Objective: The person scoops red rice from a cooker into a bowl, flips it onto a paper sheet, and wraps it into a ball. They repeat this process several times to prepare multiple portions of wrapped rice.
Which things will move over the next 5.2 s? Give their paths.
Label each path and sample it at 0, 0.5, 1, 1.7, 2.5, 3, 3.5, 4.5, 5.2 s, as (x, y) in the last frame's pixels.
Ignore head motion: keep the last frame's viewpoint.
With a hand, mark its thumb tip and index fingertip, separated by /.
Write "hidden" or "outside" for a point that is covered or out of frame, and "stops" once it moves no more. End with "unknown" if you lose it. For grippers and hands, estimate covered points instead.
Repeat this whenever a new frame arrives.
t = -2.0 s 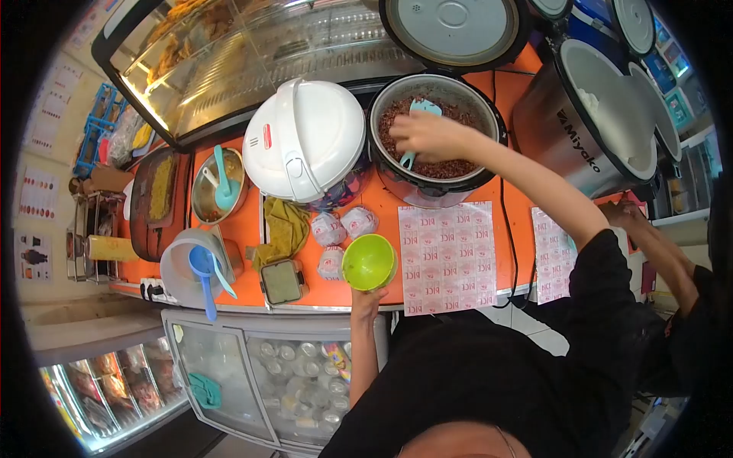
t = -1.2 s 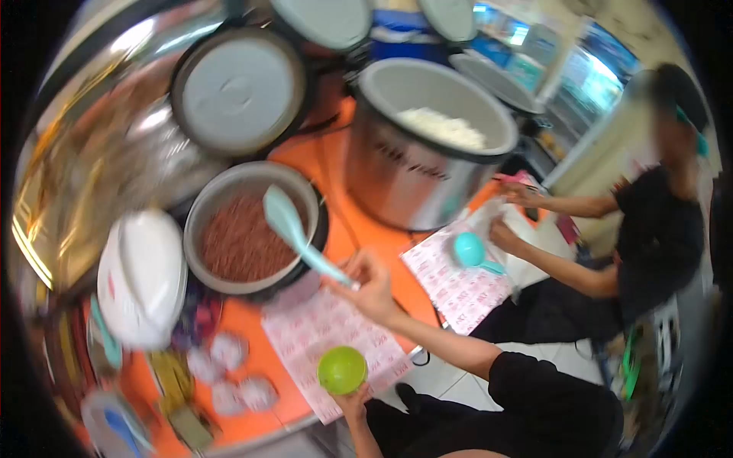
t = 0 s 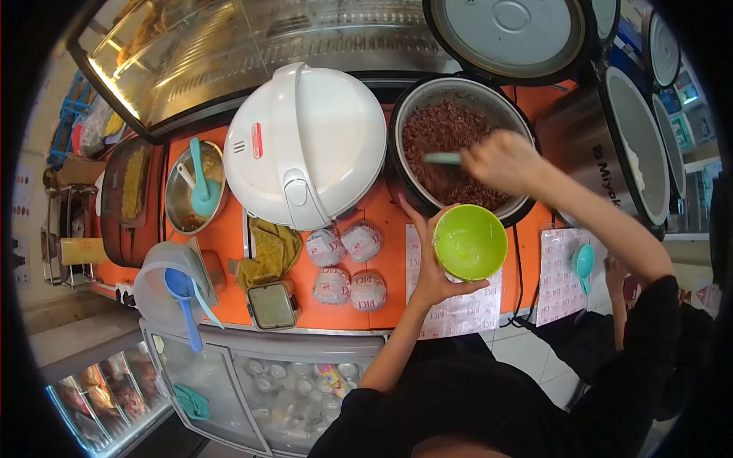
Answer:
green plastic bowl: (470, 243) (480, 241) (467, 244) (490, 249) (447, 249) (481, 152) (491, 144) (435, 246) (435, 242)
light blue rice paddle: (451, 158) (456, 119) (464, 109) (471, 148) (473, 164) (505, 100) (500, 156) (444, 141) (449, 165)
round portion of red rice: hidden hidden hidden hidden hidden (504, 123) (482, 166) (438, 245) (437, 243)
left hand: (484, 276)/(453, 210) (494, 278)/(461, 205) (485, 282)/(454, 219) (501, 286)/(479, 216) (460, 284)/(432, 227) (511, 174)/(457, 119) (515, 176)/(480, 118) (460, 281)/(418, 227) (457, 280)/(421, 221)
right hand: (481, 161)/(484, 159) (476, 123)/(485, 120) (482, 117)/(482, 110) (482, 156)/(498, 156) (478, 157)/(493, 167) (539, 141)/(539, 140) (564, 172)/(543, 149) (458, 142)/(478, 135) (464, 168)/(479, 168)

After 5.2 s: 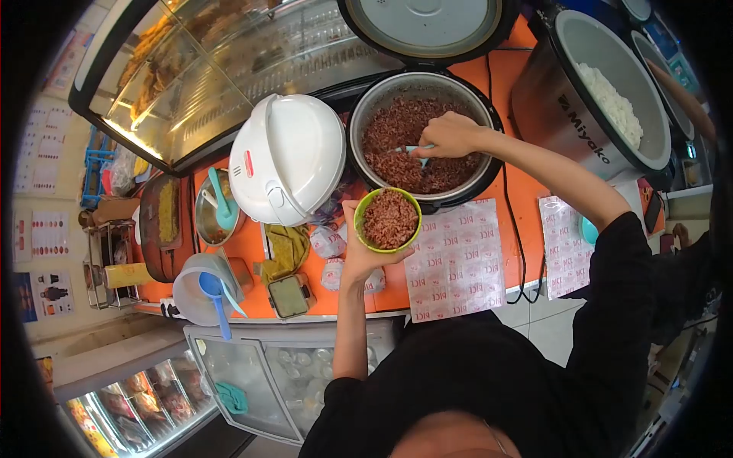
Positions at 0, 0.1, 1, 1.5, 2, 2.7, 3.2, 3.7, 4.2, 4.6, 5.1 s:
green plastic bowl: (387, 220) (384, 226) (424, 123) (419, 130) (408, 118) (400, 121) (445, 259) (451, 256) (447, 258) (547, 232) (549, 233)
light blue rice paddle: (417, 151) (421, 149) (443, 93) (419, 111) (413, 100) (416, 100) (433, 137) stops
round portion of red rice: (388, 220) (385, 226) (428, 110) (422, 121) (410, 107) (400, 113) (446, 261) (449, 261) stops
left hand: (413, 251)/(373, 204) (408, 256)/(369, 206) (455, 142)/(401, 107) (453, 146)/(408, 107) (438, 132)/(395, 104) (429, 141)/(383, 106) (460, 297)/(420, 226) (431, 286)/(426, 224) (427, 282)/(429, 226) (418, 233)/(415, 222) (414, 226)/(410, 220)
right hand: (416, 151)/(438, 148) (422, 149)/(447, 144) (502, 125)/(486, 82) (466, 129)/(449, 114) (459, 113)/(439, 102) (464, 115)/(450, 100) (478, 226)/(441, 227) (444, 270)/(447, 247) (439, 273)/(442, 250) (533, 235)/(548, 217) (488, 213)/(482, 205)

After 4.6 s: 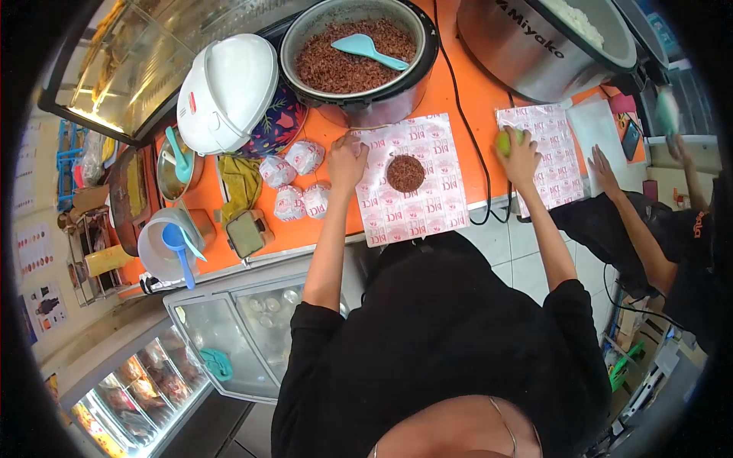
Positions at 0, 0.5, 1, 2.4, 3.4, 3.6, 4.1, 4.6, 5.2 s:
pink printed wrapping paper: (409, 180) (409, 181) (407, 186) (408, 191) (404, 179) (404, 180) (430, 198) (318, 242) (299, 232)
left hand: (364, 148)/(360, 139) (359, 141)/(354, 137) (353, 165)/(358, 158) (393, 197)/(392, 174) (382, 189)/(384, 179) (381, 183)/(384, 167) (418, 209)/(410, 172) (281, 242)/(271, 235) (315, 234)/(288, 221)
right hand: (492, 144)/(506, 124) (438, 124)/(430, 116) (410, 156)/(401, 142) (430, 174)/(423, 163) (427, 163)/(417, 145) (428, 167)/(425, 158) (430, 210)/(409, 170) (301, 241)/(307, 229) (399, 194)/(399, 169)

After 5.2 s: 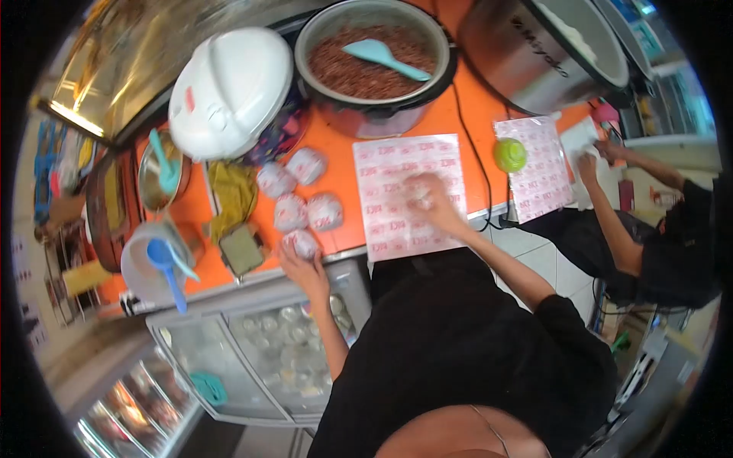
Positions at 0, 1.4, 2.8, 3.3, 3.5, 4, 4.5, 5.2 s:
green plastic bowl: (510, 155) (330, 197) hidden hidden hidden (383, 165) (384, 163) (331, 148)
light blue rice paddle: (381, 56) (377, 56) (393, 45) (378, 63) (386, 55) (400, 53) (389, 73) (388, 51)
left hand: (319, 248)/(292, 234) (340, 229)/(328, 180) unknown
right hand: (412, 204)/(412, 179) (386, 56)/(384, 45) (411, 45)/(396, 33) (397, 62)/(392, 55) (402, 49)/(404, 42) (404, 46)/(409, 42) (384, 67)/(391, 70) (386, 33)/(392, 44)

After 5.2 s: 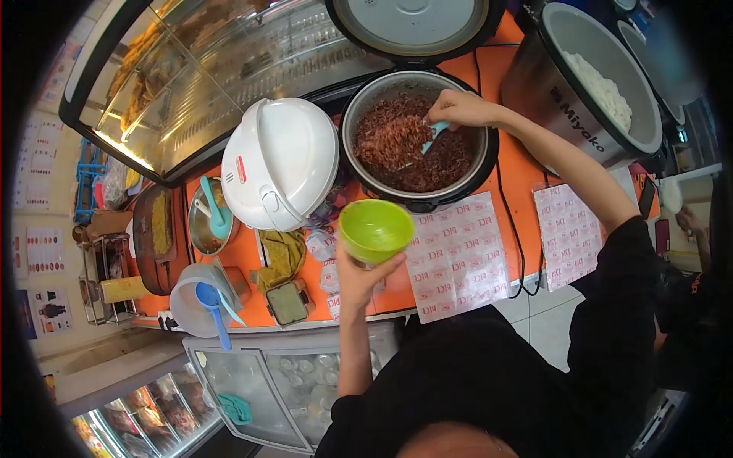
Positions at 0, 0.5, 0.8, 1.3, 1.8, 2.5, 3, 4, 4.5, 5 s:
green plastic bowl: (376, 231) (412, 117) (404, 118) (389, 113) (373, 115) (342, 124) (370, 213) (392, 142) (404, 119) (403, 131)
light blue rice paddle: (432, 134) (422, 95) (451, 88) (456, 105) (447, 110) (451, 117) (402, 142) (446, 91) (455, 81) (413, 115)
round portion of red rice: (395, 142) (410, 101) (402, 108) (387, 101) (373, 105) (340, 119) (372, 211) (394, 132) (406, 106) (400, 123)
left hand: (409, 259)/(372, 212) (448, 132)/(389, 109) (440, 137)/(380, 107) (423, 119)/(364, 104) (415, 124)/(346, 106) (389, 136)/(323, 111) (404, 237)/(360, 186) (423, 155)/(364, 128) (436, 137)/(382, 105) (435, 148)/(386, 111)
right hand: (429, 118)/(435, 126) (466, 129)/(447, 88) (494, 111)/(475, 82) (499, 137)/(485, 114) (483, 123)/(483, 104) (464, 117)/(473, 103) (409, 140)/(421, 134) (460, 95)/(473, 91) (492, 116)/(476, 79) (457, 133)/(442, 121)

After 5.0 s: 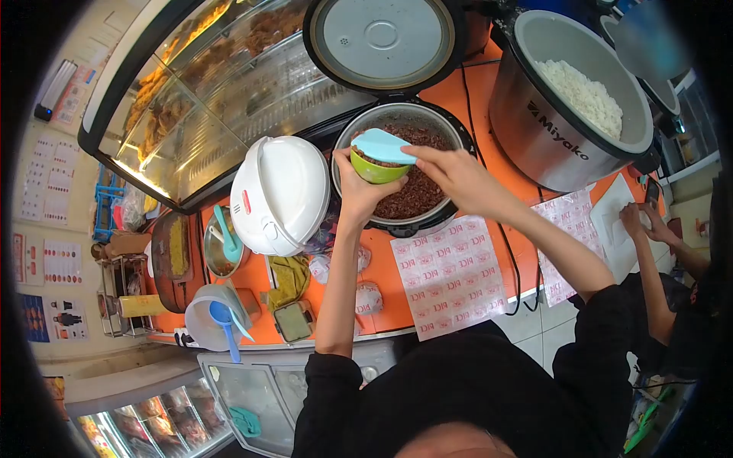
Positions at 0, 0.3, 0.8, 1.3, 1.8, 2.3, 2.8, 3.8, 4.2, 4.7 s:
green plastic bowl: (379, 164) (382, 155) (367, 151) (377, 161) (371, 155) (366, 155) (411, 264) (444, 281) (539, 244) (545, 244)
light blue rice paddle: (389, 148) (389, 138) (399, 147) (388, 148) (397, 127) (392, 152) (425, 161) stops
round portion of red rice: (376, 157) (382, 146) (359, 141) (374, 156) (373, 148) (359, 145) (413, 265) (441, 279) (448, 282) (448, 282)
left hand: (409, 178)/(363, 147) (410, 167)/(362, 142) (403, 167)/(360, 137) (407, 174)/(362, 145) (398, 172)/(358, 142) (397, 168)/(356, 138) (427, 297)/(390, 239) (426, 301)/(417, 248) (415, 253)/(403, 239) (404, 248)/(402, 244)
right hand: (423, 163)/(411, 152) (420, 145)/(408, 136) (435, 171)/(422, 151) (424, 161)/(416, 154) (437, 145)/(423, 130) (433, 175)/(422, 157) (444, 226)/(419, 232) (438, 291)/(436, 277) (529, 245)/(542, 229) (456, 232)/(455, 222)

